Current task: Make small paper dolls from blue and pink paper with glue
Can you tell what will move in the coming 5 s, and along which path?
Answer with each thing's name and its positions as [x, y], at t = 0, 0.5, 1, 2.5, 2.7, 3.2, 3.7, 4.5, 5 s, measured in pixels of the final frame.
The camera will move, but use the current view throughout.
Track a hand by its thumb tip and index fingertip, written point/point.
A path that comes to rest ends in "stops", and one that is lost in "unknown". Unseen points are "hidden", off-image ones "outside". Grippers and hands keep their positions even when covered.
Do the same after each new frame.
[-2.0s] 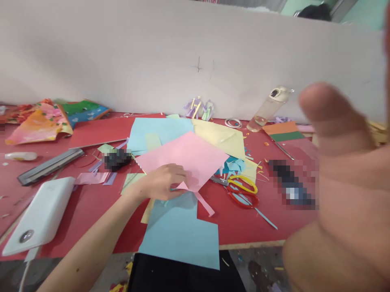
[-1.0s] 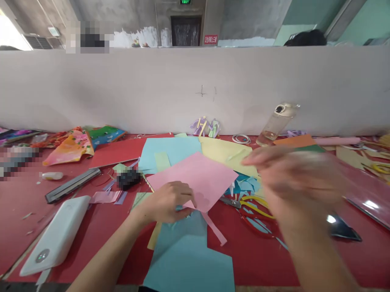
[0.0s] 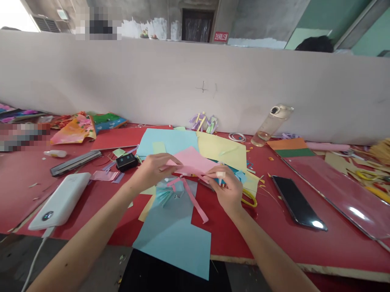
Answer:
pink paper sheet: [190, 162] [185, 178] [176, 204] [164, 198] [168, 201] [180, 230] [175, 228] [183, 199] [185, 198]
blue and pink paper doll: [168, 191] [170, 192] hidden [211, 167] stops
long pink paper strip: [195, 201] [195, 201] [195, 201] [195, 201] [201, 200] [217, 198] [229, 202] stops
right hand: [206, 177]/[206, 180] [178, 187]/[177, 183] unknown

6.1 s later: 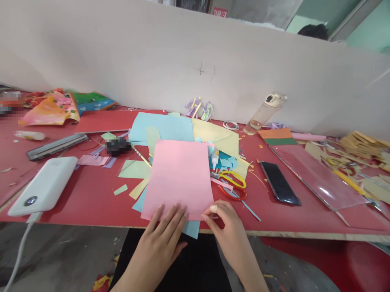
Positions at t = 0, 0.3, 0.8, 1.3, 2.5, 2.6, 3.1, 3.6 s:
left hand: [186, 236]/[189, 213] [186, 238]/[190, 215] [186, 238]/[190, 216] [185, 243]/[189, 219] [147, 232]/[160, 211] [148, 233]/[160, 212] [177, 243]/[185, 223] [143, 242]/[153, 219]
right hand: [205, 212]/[208, 219] [211, 211]/[211, 211] [193, 237]/[192, 218] [188, 239]/[187, 216] [212, 237]/[211, 217] [208, 239]/[211, 217] [196, 240]/[193, 219] [213, 239]/[209, 220]

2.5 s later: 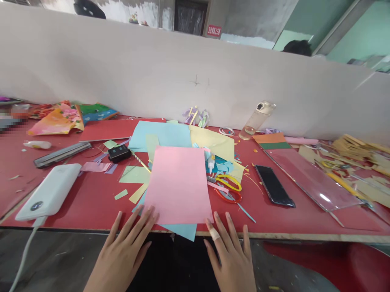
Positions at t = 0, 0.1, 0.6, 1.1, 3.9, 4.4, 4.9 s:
pink paper sheet: [179, 185] [178, 186] [178, 185] [179, 184] hidden [133, 189] [209, 147]
red and yellow scissors: [226, 186] [226, 186] [226, 186] [226, 186] [221, 192] [242, 175] hidden
long pink paper strip: [218, 187] [218, 187] [218, 187] [218, 187] [218, 187] [218, 183] [240, 224]
left hand: [146, 236]/[159, 214] [147, 237]/[159, 215] [176, 246]/[183, 226] [142, 246]/[153, 222] unknown
right hand: [210, 240]/[208, 221] [206, 242]/[208, 220] [194, 243]/[191, 222] [211, 242]/[206, 223] [234, 202]/[222, 189] [241, 184]/[243, 170] unknown

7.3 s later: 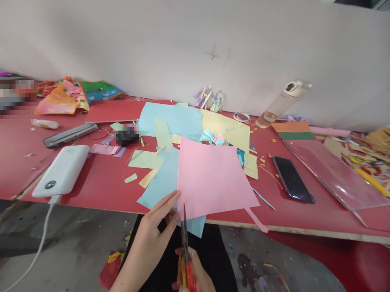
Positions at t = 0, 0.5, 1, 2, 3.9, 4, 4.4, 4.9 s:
pink paper sheet: [212, 178] [213, 173] [212, 169] [215, 167] [214, 172] stops
red and yellow scissors: hidden [188, 247] [189, 243] [190, 240] [189, 237] stops
left hand: [177, 213]/[183, 191] [180, 207]/[185, 187] [179, 203]/[185, 183] [182, 198]/[187, 176] [183, 198]/[184, 178] [183, 199]/[184, 178] [183, 201]/[184, 179] [183, 202]/[184, 180]

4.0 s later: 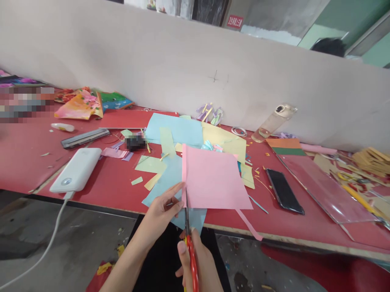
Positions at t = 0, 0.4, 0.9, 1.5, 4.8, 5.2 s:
pink paper sheet: [213, 178] [213, 180] [214, 181] [213, 182] [215, 186] [211, 183]
right hand: [179, 236]/[175, 241] [180, 234]/[176, 240] [182, 232]/[176, 241] [177, 234]/[176, 242] [179, 224]/[184, 208] unknown

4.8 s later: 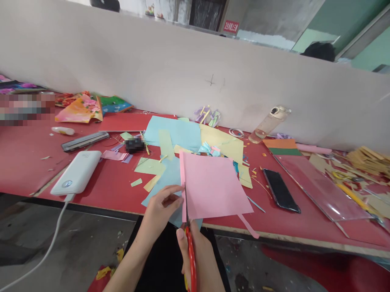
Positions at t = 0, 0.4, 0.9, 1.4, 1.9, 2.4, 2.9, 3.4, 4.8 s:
pink paper sheet: [212, 187] [208, 183] [209, 183] [208, 183] [189, 136] [175, 165] [175, 166] [178, 167] [173, 152]
red and yellow scissors: [188, 231] [188, 230] [187, 228] [189, 230] [190, 234] [189, 232] [188, 233] [189, 231] [224, 215]
left hand: [185, 197]/[185, 190] [184, 197]/[184, 186] [183, 197]/[181, 179] [182, 189]/[185, 178] [174, 161]/[174, 150] [180, 183]/[175, 173] [178, 182]/[172, 173] [184, 187]/[178, 177] [169, 163]/[168, 154]

